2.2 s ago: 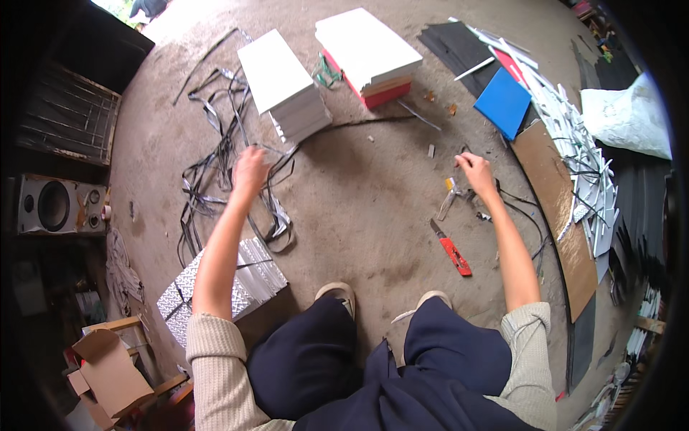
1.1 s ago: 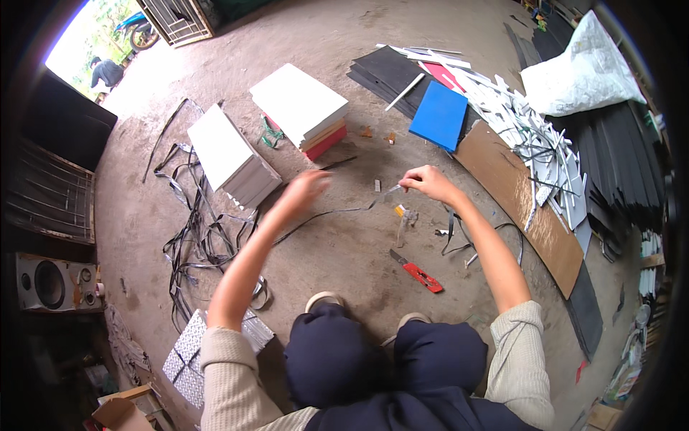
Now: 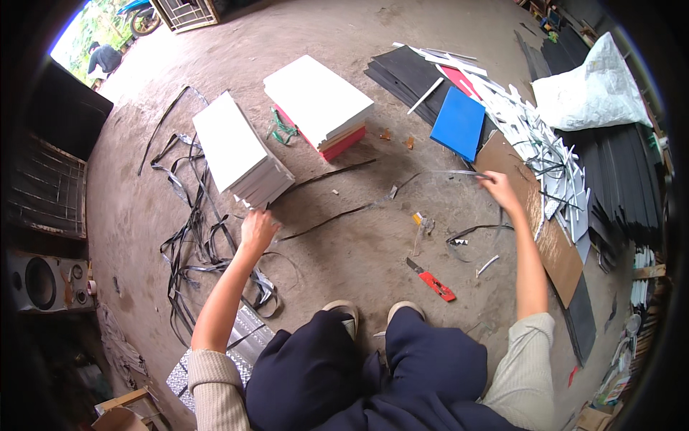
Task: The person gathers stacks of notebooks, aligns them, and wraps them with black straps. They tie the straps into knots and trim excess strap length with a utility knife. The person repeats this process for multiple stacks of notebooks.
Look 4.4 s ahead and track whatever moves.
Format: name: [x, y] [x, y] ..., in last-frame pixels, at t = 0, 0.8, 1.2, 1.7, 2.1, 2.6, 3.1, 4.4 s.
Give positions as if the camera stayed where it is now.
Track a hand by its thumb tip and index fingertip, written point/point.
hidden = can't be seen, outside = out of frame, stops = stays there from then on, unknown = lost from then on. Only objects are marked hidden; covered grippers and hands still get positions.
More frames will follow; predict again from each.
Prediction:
stack of white, cream and red notebooks: [320, 105] [320, 105] [320, 105] [310, 105] [316, 102] [329, 94] [376, 104] [407, 136]
long black strap: [361, 208] [377, 212] [362, 211] stops
left hand: [279, 223]/[271, 216] [323, 229]/[318, 221] [318, 221]/[309, 214] [296, 137]/[306, 143] [303, 134]/[316, 138] [324, 114]/[313, 132] [374, 143]/[339, 125] [385, 170]/[355, 136]
right hand: [483, 179]/[483, 181] [468, 192]/[474, 202] [446, 192]/[456, 181] [334, 115]/[336, 96] [313, 126]/[316, 100] [339, 102]/[348, 79] [407, 133]/[420, 109] [415, 173]/[445, 144]

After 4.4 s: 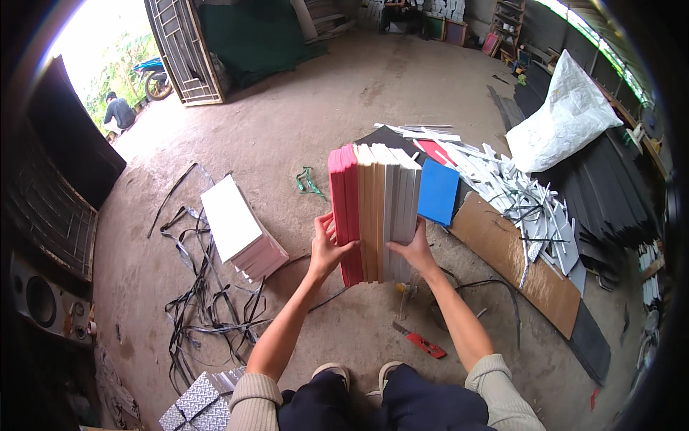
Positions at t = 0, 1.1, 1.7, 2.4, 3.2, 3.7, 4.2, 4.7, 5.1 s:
stack of white, cream and red notebooks: [374, 213] [405, 251] [389, 268] [380, 275] [375, 274] stops
long black strap: [332, 297] [332, 297] [332, 297] [332, 297] [405, 266] [418, 268] [340, 292] [405, 262] [396, 261]
left hand: [356, 245]/[330, 218] [385, 243]/[366, 231] [363, 260]/[357, 261] [360, 267]/[350, 256] [362, 276]/[349, 243] [367, 275]/[354, 241] [335, 299]/[329, 292] [330, 292]/[326, 289] [332, 294]/[328, 290]
right hand: [383, 245]/[409, 216] [436, 231]/[450, 228] [403, 265]/[405, 251] [401, 273]/[413, 259] [430, 274]/[434, 267] [438, 270]/[441, 267] [381, 266]/[392, 266] [369, 270]/[380, 269] [369, 270]/[379, 269]

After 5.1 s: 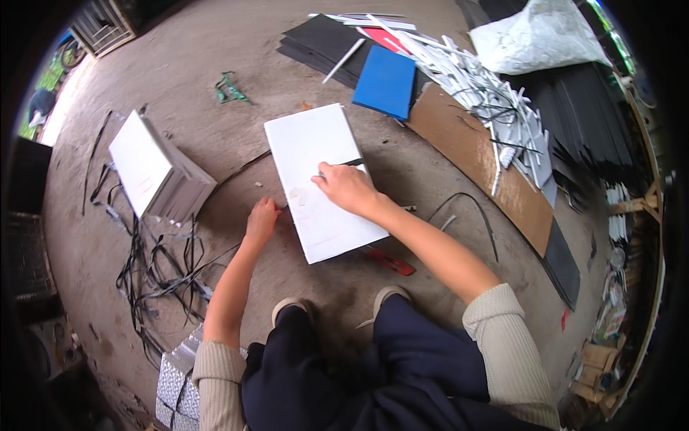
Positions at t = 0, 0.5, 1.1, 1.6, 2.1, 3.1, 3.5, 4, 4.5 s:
stack of white, cream and red notebooks: [324, 182] [324, 182] [321, 182] [318, 185] [329, 185] [352, 174] [343, 179] stops
long black strap: [351, 163] [332, 172] [319, 186] [264, 184] [314, 149] [257, 210] [267, 204] [388, 123] [390, 117]
left hand: [280, 212]/[274, 208] [293, 195]/[286, 194] [295, 199]/[289, 199] [302, 200]/[301, 195] [299, 201]/[303, 198] [240, 217]/[242, 220] [245, 215]/[244, 216] [276, 185]/[271, 172] [284, 178]/[259, 170]
right hand: [317, 180]/[330, 177] [322, 182]/[339, 175] [332, 185]/[346, 176] [318, 176]/[323, 171] [314, 189]/[315, 172] [312, 213]/[306, 194] [295, 207]/[291, 194] [384, 138]/[381, 134] [403, 119]/[402, 123]

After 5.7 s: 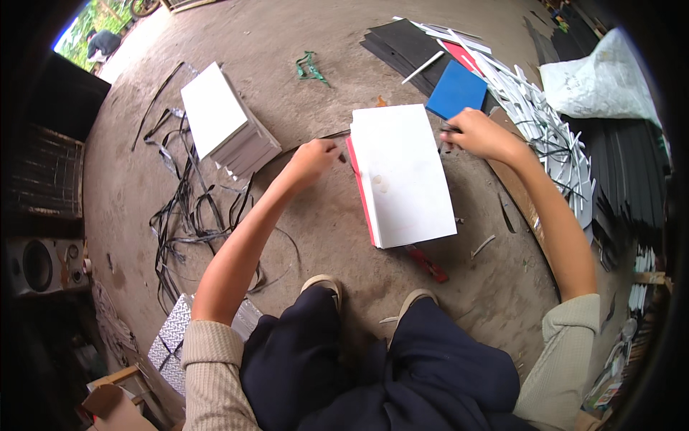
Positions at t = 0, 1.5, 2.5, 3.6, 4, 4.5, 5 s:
long black strap: [445, 140] [423, 156] [424, 157] [422, 157] [395, 173] [396, 175] [402, 170]
left hand: [342, 151]/[340, 159] [410, 161]/[404, 162] [405, 157]/[393, 157] [396, 161]/[388, 172] [379, 183]/[372, 192] [383, 193]/[383, 189] [391, 174]/[397, 180]
right hand: [446, 139]/[457, 146] [411, 167]/[399, 171] [538, 162]/[550, 179] [407, 169]/[408, 173] [417, 163]/[416, 162] [419, 161]/[409, 159] [413, 163]/[417, 169]

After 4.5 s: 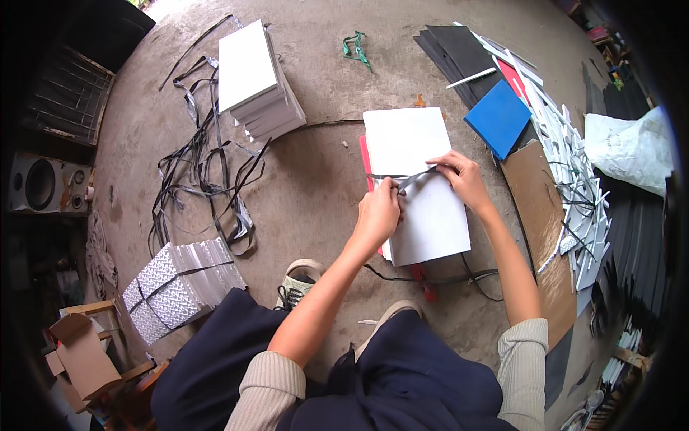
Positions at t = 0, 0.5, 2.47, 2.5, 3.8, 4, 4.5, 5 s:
stack of white, cream and red notebooks: [415, 185] [415, 185] [415, 185] [415, 185] [419, 174] [425, 177] [418, 172] [427, 175]
long black strap: [415, 178] [422, 174] [413, 178] [415, 180] [424, 169] [429, 167] [426, 168] [432, 172]
left hand: [396, 192]/[397, 188] [409, 175]/[414, 184] [379, 181]/[369, 184] [379, 181]/[370, 185] [360, 146]/[352, 147] [363, 140]/[351, 149] [364, 143]/[350, 151] [358, 167]/[350, 180]
right hand: [442, 169]/[432, 165] [435, 170]/[437, 178] [411, 201]/[424, 204] [411, 200]/[423, 201] [483, 162]/[483, 168] [498, 159]/[498, 167] [505, 164]/[495, 168] [509, 165]/[500, 171]

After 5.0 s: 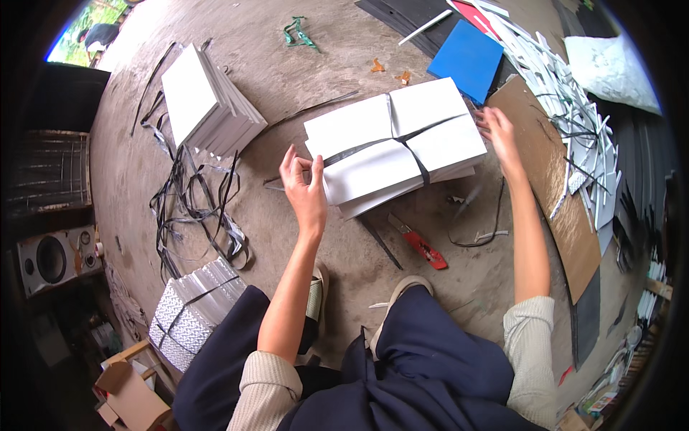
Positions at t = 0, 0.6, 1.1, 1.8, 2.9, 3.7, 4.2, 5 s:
long black strap: [398, 139] [398, 138] [408, 138] [415, 142] [408, 136] [398, 138] [402, 132] [399, 137]
left hand: [316, 159]/[312, 173] [355, 163]/[344, 145] [350, 159]/[346, 154] [329, 186]/[330, 182] [323, 174]/[314, 166] [292, 145]/[300, 145] [306, 166]/[310, 144] [294, 122]/[312, 131]
right hand: [485, 109]/[478, 117] [448, 131]/[441, 100] [453, 131]/[454, 124] [487, 136]/[478, 136] [476, 147]/[460, 150] [472, 117]/[466, 106] [477, 110]/[453, 100] [466, 93]/[444, 100]

